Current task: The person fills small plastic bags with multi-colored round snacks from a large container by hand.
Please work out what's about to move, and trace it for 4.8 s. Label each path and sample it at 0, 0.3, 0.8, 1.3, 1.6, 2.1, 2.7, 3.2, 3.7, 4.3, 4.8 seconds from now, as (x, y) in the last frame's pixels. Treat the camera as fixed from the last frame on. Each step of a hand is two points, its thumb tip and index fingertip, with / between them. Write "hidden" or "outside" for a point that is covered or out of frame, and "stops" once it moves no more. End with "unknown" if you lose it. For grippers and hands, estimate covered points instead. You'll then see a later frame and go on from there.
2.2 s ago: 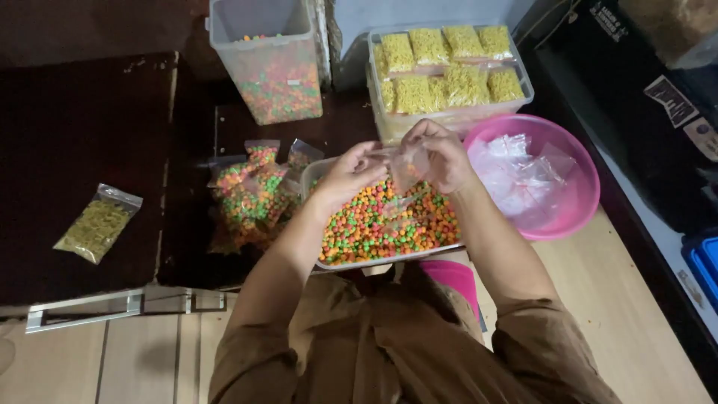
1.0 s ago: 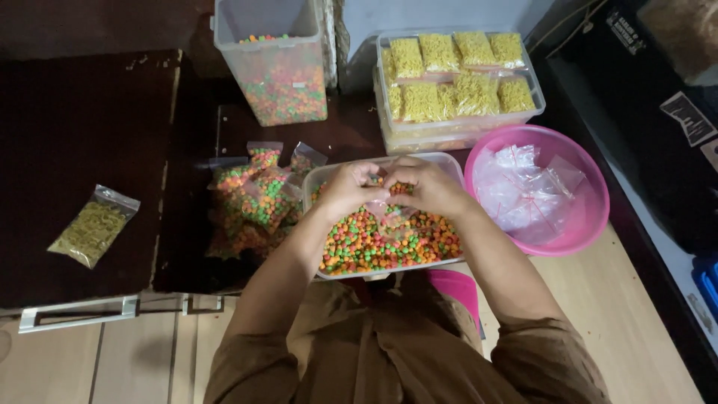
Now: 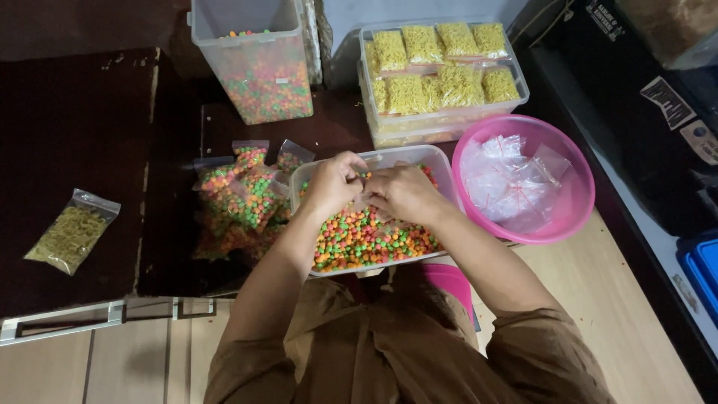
small clear zip bag: (360, 191) (359, 195) (371, 182) (352, 172) (357, 183) (351, 168) (353, 174) (344, 176) (336, 177) (343, 187) (344, 187)
clear plastic scoop: (385, 212) (385, 212) (385, 212) (385, 212) (386, 216) (351, 215) (370, 181) hidden hidden (365, 198) (365, 203)
left hand: (359, 183)/(363, 168) (358, 182)/(361, 168) (378, 199)/(374, 176) (359, 184)/(353, 169) (361, 190)/(357, 176) (358, 178)/(351, 159) (358, 187)/(354, 164) (373, 200)/(360, 177) (338, 180)/(332, 164) (346, 196)/(344, 172) (365, 199)/(353, 181)
right hand: (370, 204)/(371, 197) (377, 214)/(378, 207) (382, 198)/(371, 185) (386, 194)/(383, 180) (396, 199)/(396, 201) (371, 223)/(350, 217) (385, 179)/(376, 176) (361, 186)/(359, 175) (369, 208)/(346, 208) (375, 198)/(366, 192) (360, 191)/(355, 179)

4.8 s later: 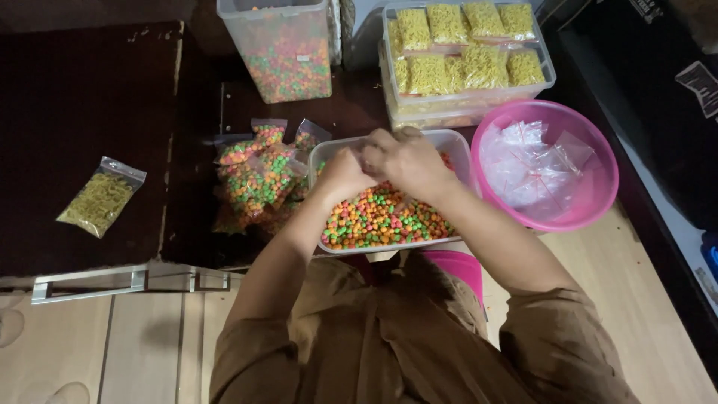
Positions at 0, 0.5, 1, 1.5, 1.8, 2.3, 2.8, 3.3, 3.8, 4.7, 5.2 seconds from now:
small clear zip bag: (361, 168) (361, 168) (364, 167) (370, 172) (362, 164) (351, 146) (364, 157) (373, 169) (364, 166) stops
clear plastic scoop: (384, 182) (384, 189) (384, 195) (376, 169) (378, 177) (381, 191) (385, 204) (383, 165) (384, 158) (386, 145) (384, 158)
left hand: (381, 181)/(369, 163) (368, 176)/(363, 156) (366, 177)/(364, 157) (379, 189)/(366, 164) (380, 171)/(364, 152) (372, 155)/(351, 121) (376, 170)/(366, 128) (382, 188)/(375, 151) (383, 177)/(375, 144) (382, 175)/(369, 137) (373, 167)/(371, 138)
right hand: (378, 170)/(374, 158) (394, 198)/(390, 196) (393, 193)/(384, 187) (383, 174)/(378, 164) (388, 164)/(377, 155) (403, 181)/(388, 176) (395, 198)/(379, 194) (396, 164)/(389, 149) (380, 171)/(370, 157) (401, 152)/(395, 146) (397, 159)/(395, 158)

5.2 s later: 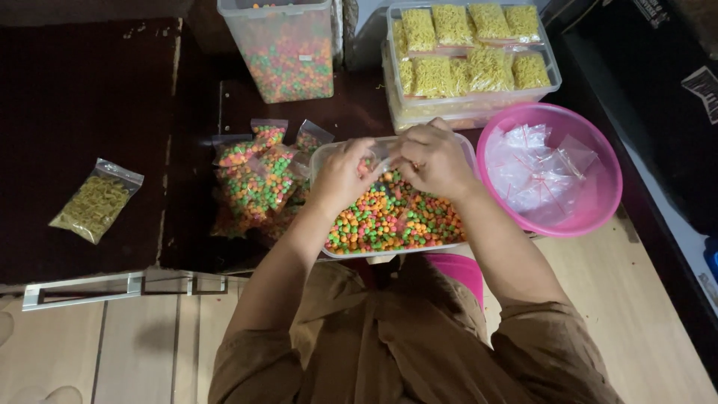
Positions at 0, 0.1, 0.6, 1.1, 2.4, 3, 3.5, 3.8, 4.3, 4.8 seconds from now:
small clear zip bag: (366, 165) (362, 160) (382, 156) (385, 159) (382, 168) (381, 174) (387, 170) (333, 127) (292, 142) (252, 156)
clear plastic scoop: (387, 160) (394, 170) (397, 196) stops
left hand: (375, 169)/(373, 140) (371, 167)/(369, 133) (371, 149)/(370, 128) (366, 147)/(369, 141) (376, 159)/(375, 155) (379, 162)/(371, 161) (375, 157)/(369, 160) (306, 132)/(312, 122) (312, 147)/(296, 134) (401, 178)/(397, 156)
right hand: (400, 161)/(399, 160) (406, 161)/(406, 160) (400, 146)/(403, 144) (403, 141)/(409, 139) (398, 159)/(398, 156) (388, 163)/(389, 158) (397, 154)/(404, 153) (435, 135)/(437, 103) (499, 187)/(498, 155) (526, 152)/(528, 145)

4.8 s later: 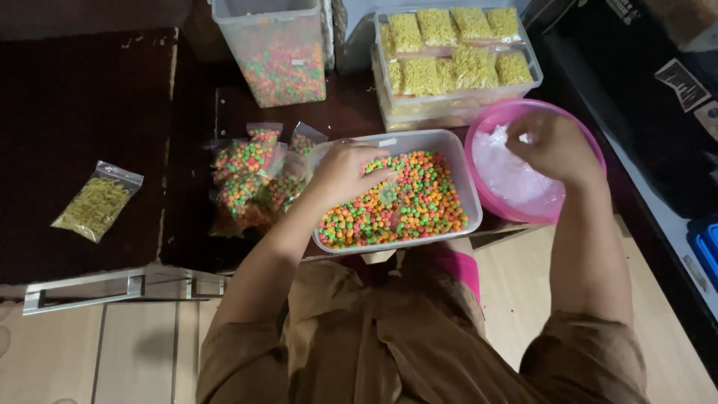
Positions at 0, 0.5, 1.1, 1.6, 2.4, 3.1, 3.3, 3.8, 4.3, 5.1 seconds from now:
small clear zip bag: (523, 140) (384, 144) (373, 160) (364, 162) (361, 158) (364, 160) (367, 165) (368, 163) (363, 159) (367, 165)
clear plastic scoop: (390, 191) (390, 191) (390, 191) (390, 190) (373, 199) (380, 159) (376, 157) hidden hidden (383, 162)
left hand: (392, 174)/(387, 153) (374, 143)/(378, 138) (384, 165)/(375, 146) (371, 160)/(363, 156) (362, 161)/(366, 146) (361, 170)/(369, 145) (372, 171)/(368, 144) (380, 182)/(373, 135) (374, 168)/(370, 146) (373, 176)/(376, 151)
right hand: (512, 145)/(513, 138) (396, 128)/(395, 118) (390, 162)/(385, 158) (397, 187)/(391, 177) (385, 194)/(380, 193) (395, 160)/(393, 151) (384, 156)/(386, 148) (385, 175)/(371, 164) (393, 175)/(393, 170) (393, 160)/(389, 157)

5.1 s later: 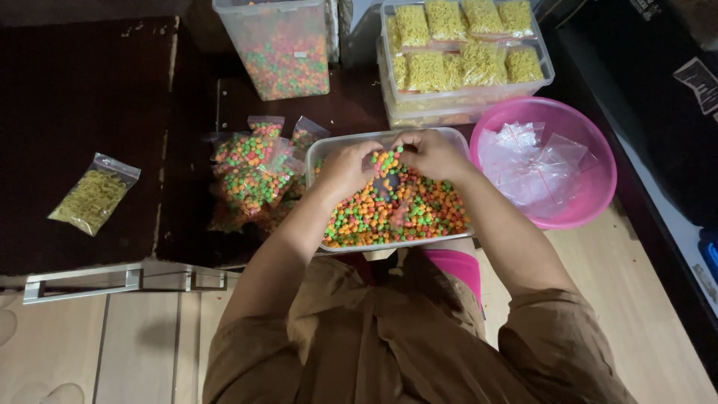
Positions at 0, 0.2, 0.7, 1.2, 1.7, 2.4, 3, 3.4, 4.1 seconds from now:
clear plastic scoop: (387, 160) (384, 162) (381, 175) (378, 188) (376, 201) (385, 159) (384, 144) (386, 150) (376, 202)
left hand: (376, 174)/(380, 148) (381, 175)/(381, 150) (389, 175)/(389, 145) (371, 161)/(371, 131) (368, 161)/(374, 131) (380, 177)/(383, 149) (391, 171)/(391, 138) (387, 169)/(386, 131) (374, 155)/(377, 117)
right hand: (397, 159)/(393, 155) (393, 160)/(389, 149) (386, 172)/(376, 160) (401, 168)/(390, 168) (386, 196)/(379, 194) (395, 161)/(393, 150) (407, 146)/(397, 135) (406, 153)/(408, 149) (385, 192)/(381, 189)

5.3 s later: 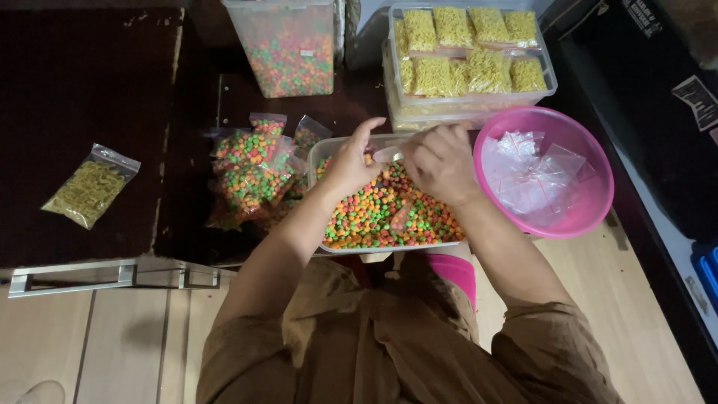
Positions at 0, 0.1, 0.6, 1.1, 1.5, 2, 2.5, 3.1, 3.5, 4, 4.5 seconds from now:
small clear zip bag: (368, 157) (369, 155) (381, 153) (383, 154) (384, 161) (388, 162) (390, 163) (388, 171) (388, 165) (385, 175) (279, 149)
clear plastic scoop: (387, 154) (395, 156) (395, 191) stops
left hand: (384, 163)/(381, 120) (382, 162)/(380, 117) (390, 169)/(384, 123) (391, 165)/(390, 142) (379, 146)/(379, 142) (383, 150)/(381, 148) (387, 152)/(384, 148) (386, 159)/(380, 159) (385, 151)/(382, 148) (386, 151)/(382, 149) (348, 127)/(299, 90)
right hand: (406, 150)/(408, 150) (414, 152)/(416, 147) (401, 157)/(401, 151) (397, 160)/(393, 147) (396, 154)/(406, 146) (401, 146)/(412, 142) (400, 150)/(408, 149) (392, 165)/(392, 154) (399, 157)/(404, 146) (394, 158)/(395, 152) (482, 142)/(482, 118)

